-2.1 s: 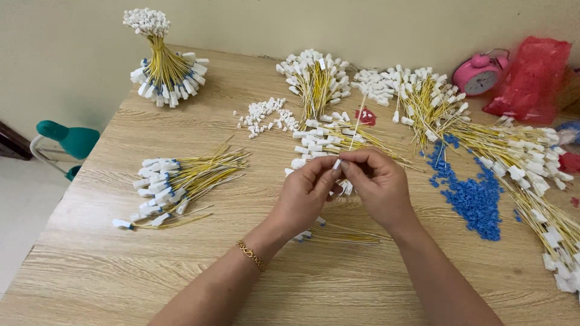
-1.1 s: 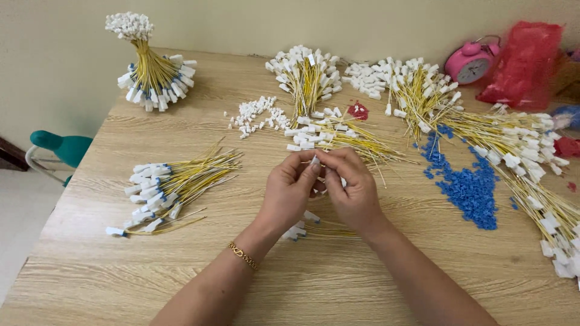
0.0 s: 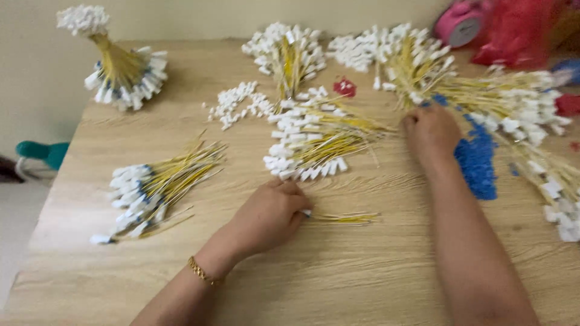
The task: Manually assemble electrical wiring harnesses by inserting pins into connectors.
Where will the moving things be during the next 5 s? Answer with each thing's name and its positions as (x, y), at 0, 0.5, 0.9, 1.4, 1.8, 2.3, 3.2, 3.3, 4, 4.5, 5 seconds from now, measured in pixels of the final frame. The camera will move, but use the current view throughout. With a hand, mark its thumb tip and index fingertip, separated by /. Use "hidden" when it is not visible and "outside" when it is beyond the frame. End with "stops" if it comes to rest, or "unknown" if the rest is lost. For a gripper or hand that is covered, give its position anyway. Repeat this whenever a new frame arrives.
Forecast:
yellow wire lead with white connector: (307, 213) (286, 221) stops
yellow wire lead with white connector: hidden hidden hidden (272, 126) (301, 149) (299, 153) (261, 138) (301, 187) (319, 203) (299, 213) (299, 213)
yellow wire lead with white connector: hidden hidden hidden hidden hidden hidden hidden hidden hidden (313, 173) (294, 156)
left hand: (302, 214)/(307, 209) (286, 175)/(283, 162) (280, 172)/(281, 164) (263, 139)/(279, 132) (298, 159)/(304, 142) (304, 162)/(305, 148) (257, 142)/(262, 132) (299, 195)/(307, 184) (336, 216)/(321, 195) (305, 179)/(310, 173) (289, 158)/(296, 153)
right hand: (406, 121)/(409, 121) (376, 97)/(380, 92) (321, 138)/(318, 134) (308, 153)/(303, 148) (313, 148)/(307, 143) (309, 150)/(302, 145) (335, 153)/(325, 155) (337, 171)/(324, 176) (422, 144)/(424, 141) (414, 145)/(424, 145) (371, 114)/(364, 113)

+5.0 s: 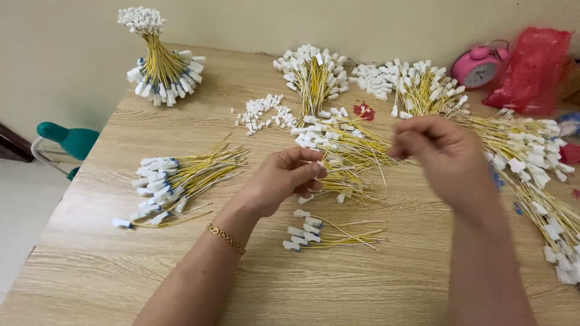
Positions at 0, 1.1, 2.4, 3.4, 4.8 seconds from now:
yellow wire lead with white connector: (318, 165) (328, 161) hidden (306, 268) (306, 268)
left hand: (316, 166)/(322, 162) (332, 172)/(335, 157) (304, 213)/(307, 210) (327, 174)/(330, 168) (325, 167)/(326, 162)
right hand: (404, 134)/(397, 132) (338, 165)/(329, 156) (430, 162)/(436, 165) (441, 176)/(441, 170) (351, 158)/(342, 153)

